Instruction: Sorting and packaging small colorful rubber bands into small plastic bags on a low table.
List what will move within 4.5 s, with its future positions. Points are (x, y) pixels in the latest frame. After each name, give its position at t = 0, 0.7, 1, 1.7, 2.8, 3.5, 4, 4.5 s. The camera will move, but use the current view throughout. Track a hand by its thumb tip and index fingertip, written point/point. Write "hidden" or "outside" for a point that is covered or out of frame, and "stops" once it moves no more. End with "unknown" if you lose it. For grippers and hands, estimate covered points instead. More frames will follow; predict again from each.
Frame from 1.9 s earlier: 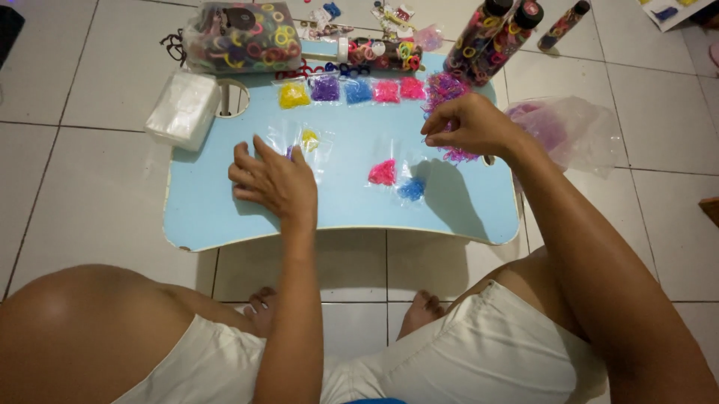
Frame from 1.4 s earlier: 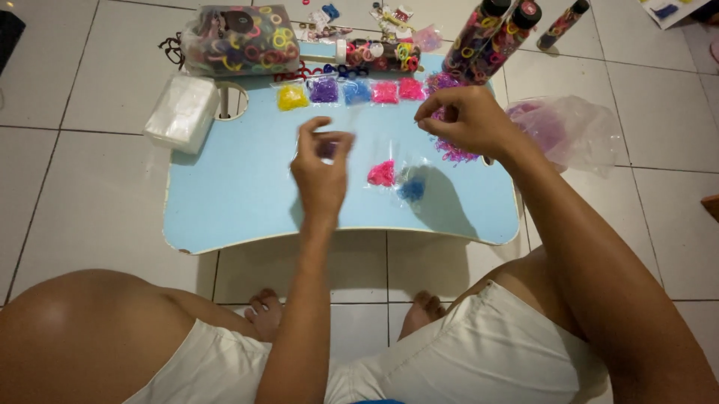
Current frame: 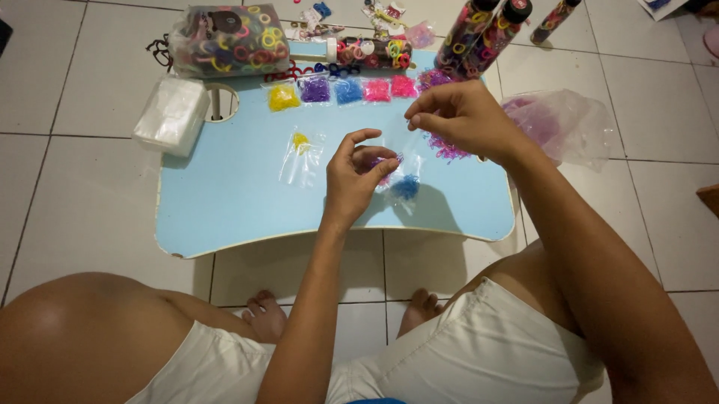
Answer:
small plastic bag of pink rubber bands: (382, 182) (382, 182) (382, 182) (382, 182) (382, 182) (375, 171) (372, 168) (373, 158)
small plastic bag of purple rubber bands: (388, 162) (389, 161) (391, 160) (390, 161) hidden (280, 163) stops
left hand: (400, 166)/(380, 135) (400, 164)/(380, 136) (398, 165)/(378, 137) (393, 157)/(376, 135) (289, 152)/(269, 129) (374, 172)/(371, 161) (368, 170)/(368, 161) (370, 162)/(357, 140)
right hand: (417, 121)/(407, 115) (415, 131)/(406, 118) (416, 132)/(407, 120) (418, 121)/(404, 114) (438, 140)/(432, 138) (450, 154)/(448, 147) (450, 144)/(449, 137) (446, 141)/(442, 131)

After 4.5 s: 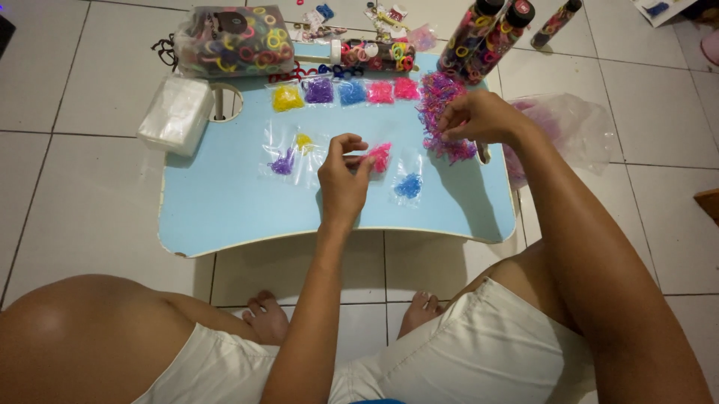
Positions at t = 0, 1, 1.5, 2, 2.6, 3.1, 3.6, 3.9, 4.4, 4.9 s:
left hand: (372, 161)/(359, 140) (375, 159)/(371, 147) (377, 160)/(373, 149) (381, 162)/(376, 150) (385, 166)/(379, 151) (375, 157)/(361, 137) (373, 155)/(358, 135) (374, 156)/(358, 136) (380, 160)/(367, 138) (387, 167)/(378, 144)
right hand: (447, 141)/(443, 131) (446, 141)/(439, 130) (446, 138)/(443, 133) (433, 126)/(430, 120) (415, 134)/(408, 132) (443, 125)/(435, 118) (441, 147)/(433, 139) (442, 141)/(435, 135) (432, 130)/(426, 121) (420, 129)/(414, 126)

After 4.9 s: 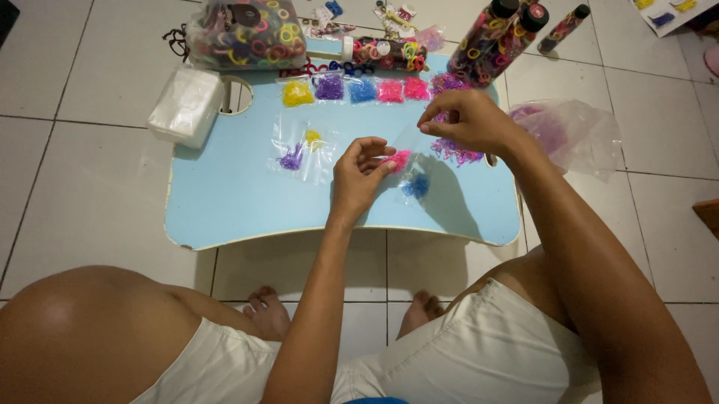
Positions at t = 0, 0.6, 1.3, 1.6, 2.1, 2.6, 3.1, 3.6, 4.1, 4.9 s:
small plastic bag of pink rubber bands: (399, 158) (399, 158) (386, 149) (385, 151) (383, 153) (388, 157) (389, 156) (400, 157) (397, 159) (388, 153)
left hand: (394, 166)/(385, 142) (394, 166)/(385, 142) (389, 161)/(372, 126) (387, 156)/(375, 131) (386, 156)/(375, 132) (394, 163)/(385, 136) (393, 159)/(384, 135) (385, 150)/(385, 133) (404, 177)/(394, 141) (396, 164)/(386, 139)
right hand: (428, 129)/(423, 125) (425, 117)/(417, 125) (446, 151)/(437, 137) (443, 146)/(436, 137) (437, 132)/(437, 126) (425, 129)/(421, 125) (427, 107)/(420, 119) (424, 139)/(421, 139) (422, 160)/(414, 145) (461, 115)/(436, 103)

